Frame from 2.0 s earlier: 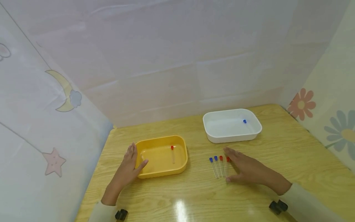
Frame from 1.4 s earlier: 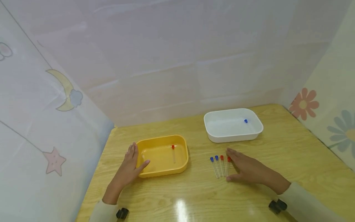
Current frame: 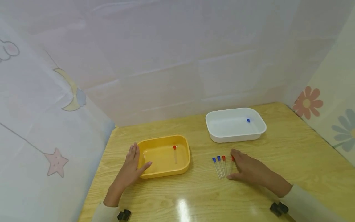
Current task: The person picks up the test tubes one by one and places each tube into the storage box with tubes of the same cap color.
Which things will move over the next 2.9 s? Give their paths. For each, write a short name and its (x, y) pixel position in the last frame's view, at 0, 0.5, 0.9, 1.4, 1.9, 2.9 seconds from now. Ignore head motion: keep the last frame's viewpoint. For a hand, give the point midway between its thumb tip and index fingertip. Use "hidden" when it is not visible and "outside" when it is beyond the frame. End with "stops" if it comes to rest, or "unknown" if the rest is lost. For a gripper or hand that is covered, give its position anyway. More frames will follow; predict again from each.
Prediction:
red-capped test tube: (231, 167) (231, 166) (231, 166) (232, 165) (227, 162) (212, 159)
right hand: (234, 164) (234, 166) (234, 167) (234, 164) (230, 163) (215, 161)

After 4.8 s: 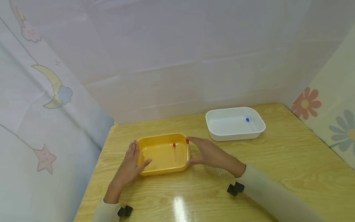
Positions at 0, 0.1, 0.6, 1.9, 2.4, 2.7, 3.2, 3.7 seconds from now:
red-capped test tube: (187, 150) (187, 150) (182, 149) (171, 148) (170, 149) (169, 150) stops
right hand: (190, 151) (189, 151) (184, 150) (173, 149) (173, 150) (171, 151) (171, 153) (171, 155)

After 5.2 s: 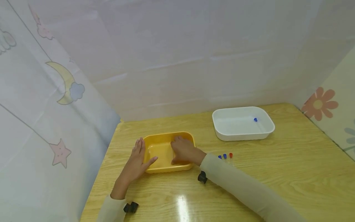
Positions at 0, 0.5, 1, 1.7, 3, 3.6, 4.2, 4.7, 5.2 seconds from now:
right hand: (176, 158) (176, 158) (175, 158) (173, 155) (184, 151) (191, 153) (202, 157) (211, 159) (219, 161)

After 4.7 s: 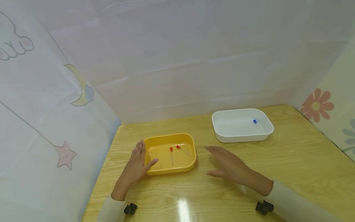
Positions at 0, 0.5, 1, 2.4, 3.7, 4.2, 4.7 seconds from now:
right hand: (210, 161) (218, 162) (225, 164) (235, 166) unknown

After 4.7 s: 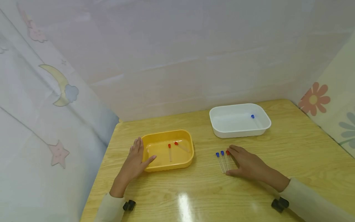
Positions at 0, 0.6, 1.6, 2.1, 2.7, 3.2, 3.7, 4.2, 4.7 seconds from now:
red-capped test tube: (229, 161) (229, 161) (230, 161) (231, 161) (231, 159) (228, 154) (220, 153) (208, 152) (200, 150)
right hand: (231, 162) (230, 162) (231, 162) (232, 162) (232, 161) (229, 157) (220, 155) (209, 154) (200, 153)

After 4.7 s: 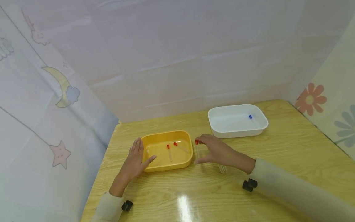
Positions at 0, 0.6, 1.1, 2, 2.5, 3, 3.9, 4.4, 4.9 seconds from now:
red-capped test tube: (198, 150) (192, 148) (184, 148) (175, 147) (171, 147) (167, 149) (163, 148) (162, 150) (162, 151)
right hand: (198, 153) (192, 151) (185, 151) (175, 149) (171, 150) (168, 151) (165, 151) (164, 154) (162, 154)

